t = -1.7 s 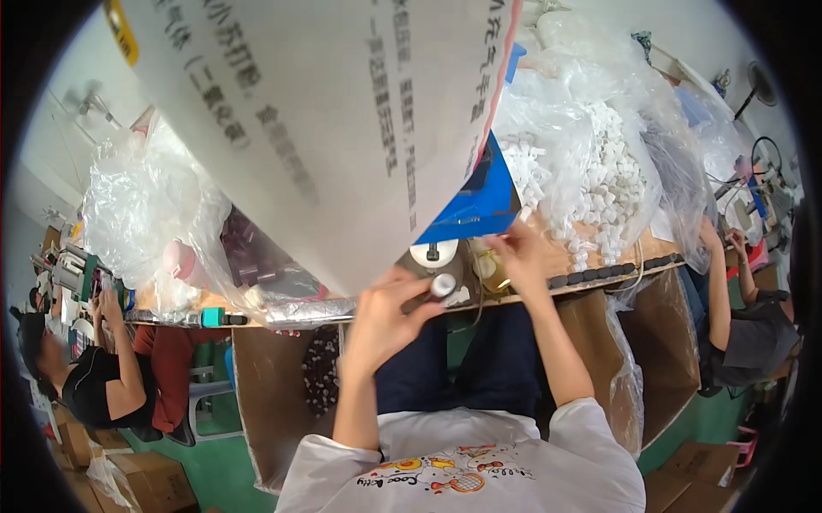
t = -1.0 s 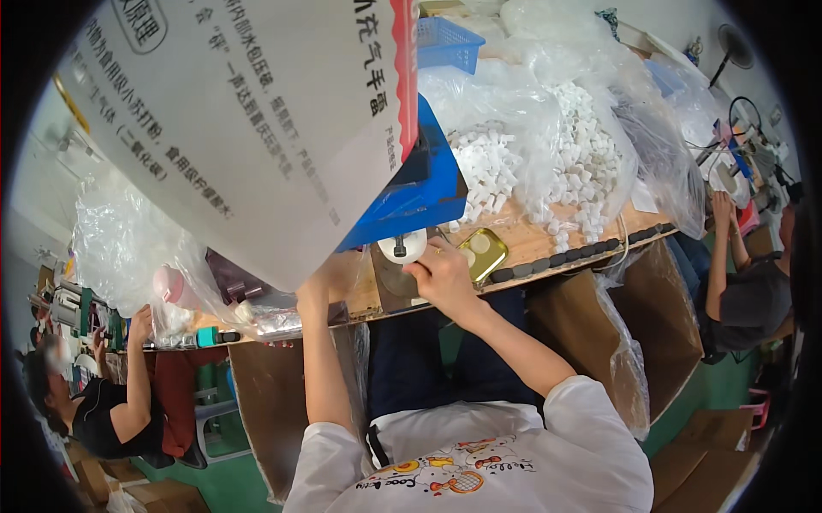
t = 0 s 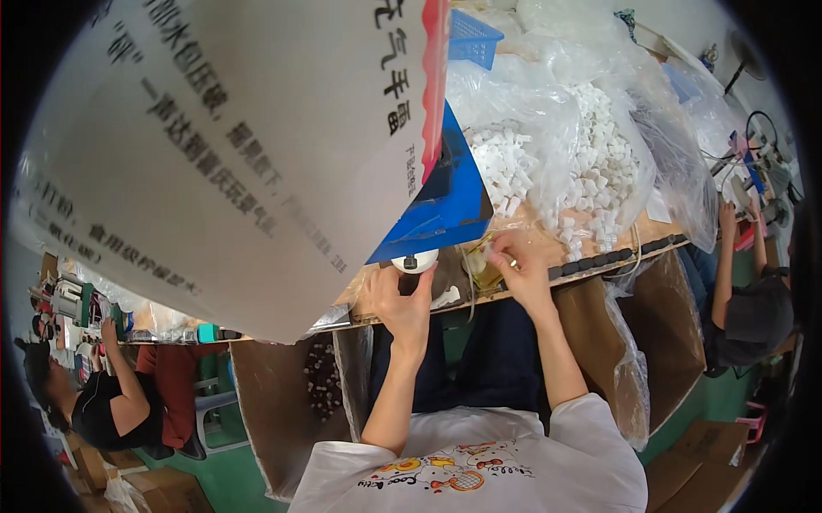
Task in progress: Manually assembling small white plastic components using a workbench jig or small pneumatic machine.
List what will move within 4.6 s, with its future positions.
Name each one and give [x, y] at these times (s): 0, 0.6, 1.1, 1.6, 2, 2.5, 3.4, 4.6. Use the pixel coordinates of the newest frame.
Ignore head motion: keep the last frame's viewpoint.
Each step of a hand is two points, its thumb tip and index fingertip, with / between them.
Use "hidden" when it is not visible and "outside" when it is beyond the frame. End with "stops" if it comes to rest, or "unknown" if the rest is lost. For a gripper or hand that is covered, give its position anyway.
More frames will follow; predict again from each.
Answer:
dark purple plastic cap: hidden hidden hidden hidden hidden [344, 265] [396, 280] [394, 282]
left hand: [429, 267]/[408, 273] [418, 270]/[409, 271] [408, 287]/[383, 257] [416, 294]/[407, 276] [326, 258]/[310, 256] [337, 269]/[337, 247] [414, 276]/[408, 256] [421, 282]/[406, 265]
right hand: [495, 253]/[496, 247] [429, 260]/[421, 249] [498, 215]/[497, 201] [512, 216]/[514, 211] [447, 247]/[449, 237] [415, 269]/[418, 259] [488, 256]/[486, 251] [536, 226]/[532, 213]

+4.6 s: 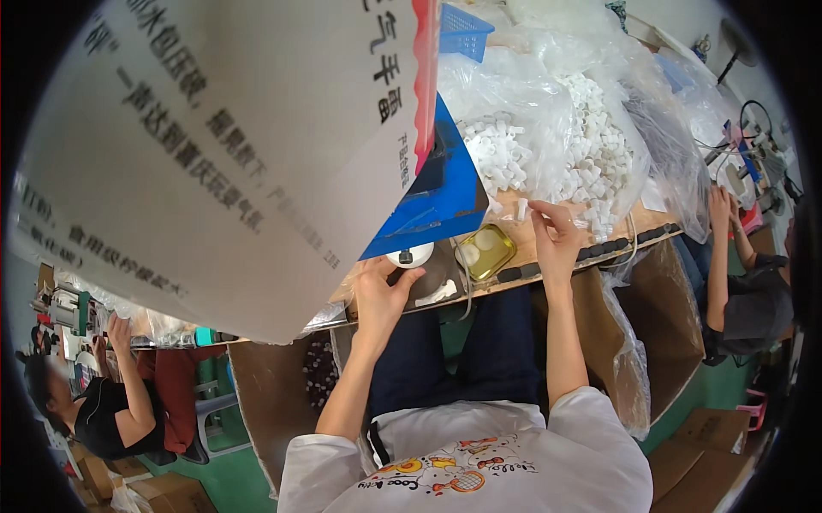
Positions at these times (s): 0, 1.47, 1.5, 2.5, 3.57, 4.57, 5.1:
small white plastic insert: hidden hidden hidden hidden hidden [564, 225] [452, 247]
left hand: [421, 275]/[406, 258] [308, 247]/[301, 246] [309, 251]/[301, 248] [415, 264]/[410, 255] [318, 331]/[302, 312] [418, 270]/[409, 259] [422, 265]/[413, 254]
right hand: [536, 218]/[532, 204] [455, 251]/[458, 243] [488, 237]/[492, 230] [437, 255]/[434, 247] [475, 223]/[476, 212] [555, 228]/[562, 225] [463, 248]/[463, 238]

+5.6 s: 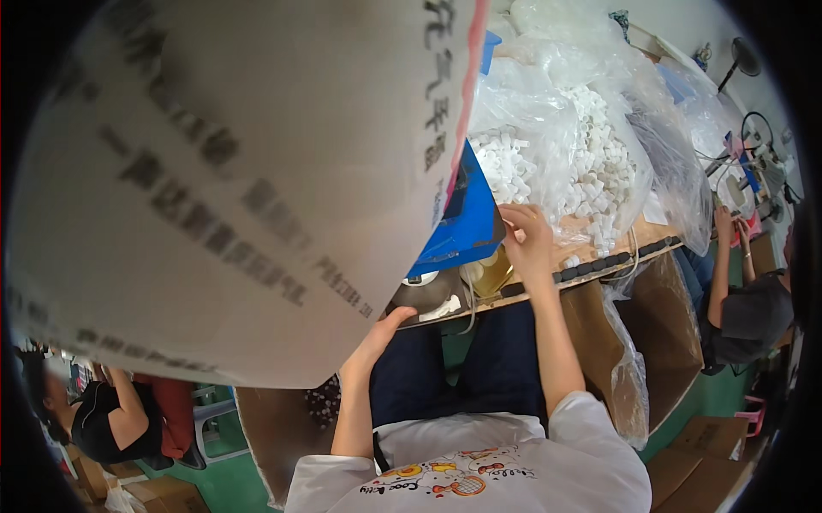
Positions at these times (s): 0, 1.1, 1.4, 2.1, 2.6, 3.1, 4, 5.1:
dark purple plastic cap: hidden hidden [350, 269] [397, 290] [394, 287] [397, 289] hidden hidden
left hand: [413, 311]/[389, 280] [324, 251]/[315, 244] [332, 247]/[329, 242] [422, 286]/[410, 268] [421, 286]/[411, 271] [422, 281]/[410, 267] [334, 370]/[323, 347] [418, 283]/[410, 267]
right hand: [501, 226]/[494, 210] [413, 285]/[407, 276] [429, 271]/[426, 256] [560, 237]/[559, 218] [490, 262]/[485, 257] [427, 279]/[418, 270] [435, 269]/[436, 262] [545, 251]/[551, 252]

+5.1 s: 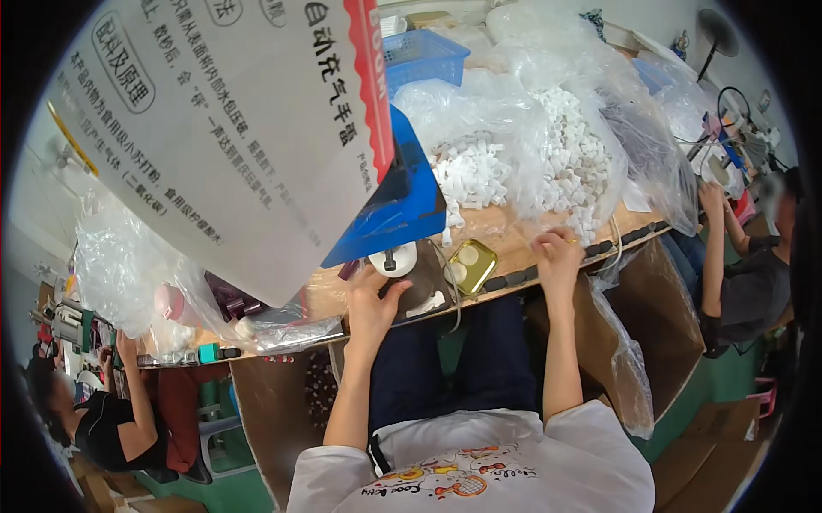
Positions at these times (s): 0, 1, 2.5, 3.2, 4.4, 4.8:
left hand: [408, 283]/[400, 268] [412, 281]/[400, 269] [345, 272]/[340, 258] [409, 284]/[401, 269] [410, 285]/[397, 273] [310, 337]/[287, 310]
right hand: [529, 247]/[534, 247] [448, 243]/[448, 235] [461, 252]/[462, 241] [476, 259]/[474, 253] [439, 225]/[448, 224] [417, 261]/[412, 253]

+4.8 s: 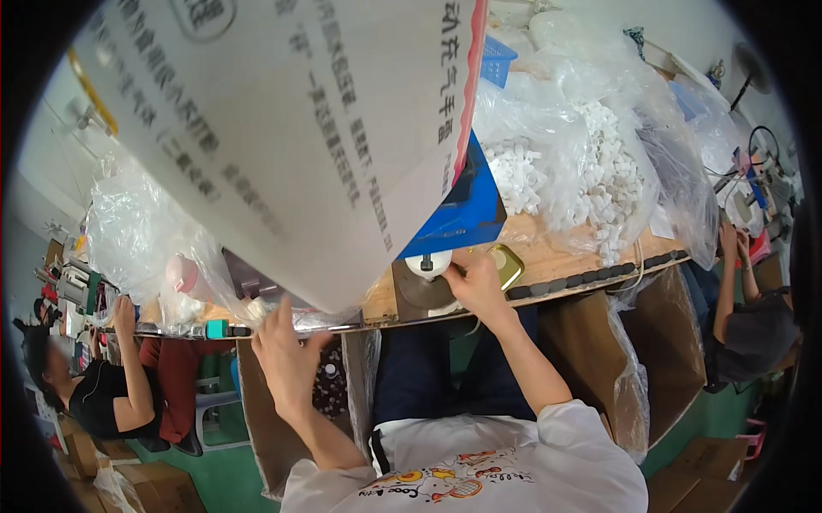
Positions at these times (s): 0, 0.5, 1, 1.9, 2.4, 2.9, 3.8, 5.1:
dark purple plastic cap: hidden hidden [377, 274] [411, 286] [421, 291] [421, 288] [419, 286] hidden
small white plastic insert: hidden hidden hidden [574, 211] [499, 259] hidden hidden hidden
left hand: [327, 326]/[307, 296] [336, 269]/[330, 263] [394, 275]/[386, 246] [430, 281]/[420, 271] [438, 277]/[425, 272] [432, 282]/[421, 274] [440, 277]/[430, 262] [430, 279]/[426, 268]
right hand: [446, 261]/[442, 252] [437, 279]/[431, 277] [467, 246]/[465, 233] [568, 220]/[577, 211] [506, 264]/[505, 250] [450, 274]/[446, 263] [494, 224]/[497, 219] [574, 267]/[570, 258]

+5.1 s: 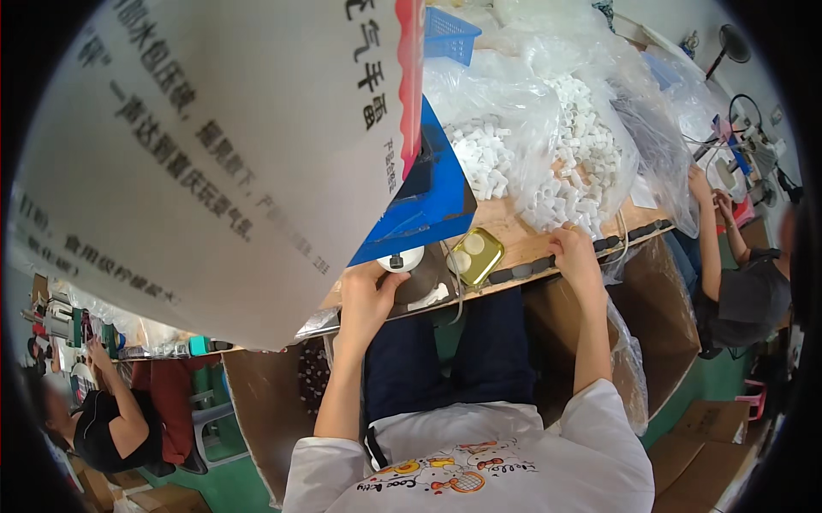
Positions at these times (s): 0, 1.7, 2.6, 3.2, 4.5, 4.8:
left hand: [405, 272]/[400, 261] [414, 278]/[402, 259] [282, 362]/[265, 345] [322, 263]/[311, 249] [407, 276]/[400, 269] [408, 281]/[393, 266]
right hand: [555, 244]/[551, 235] [449, 207]/[450, 198] [410, 257]/[406, 248] [504, 227]/[508, 221] [420, 265]/[406, 258] [434, 257]/[419, 246]

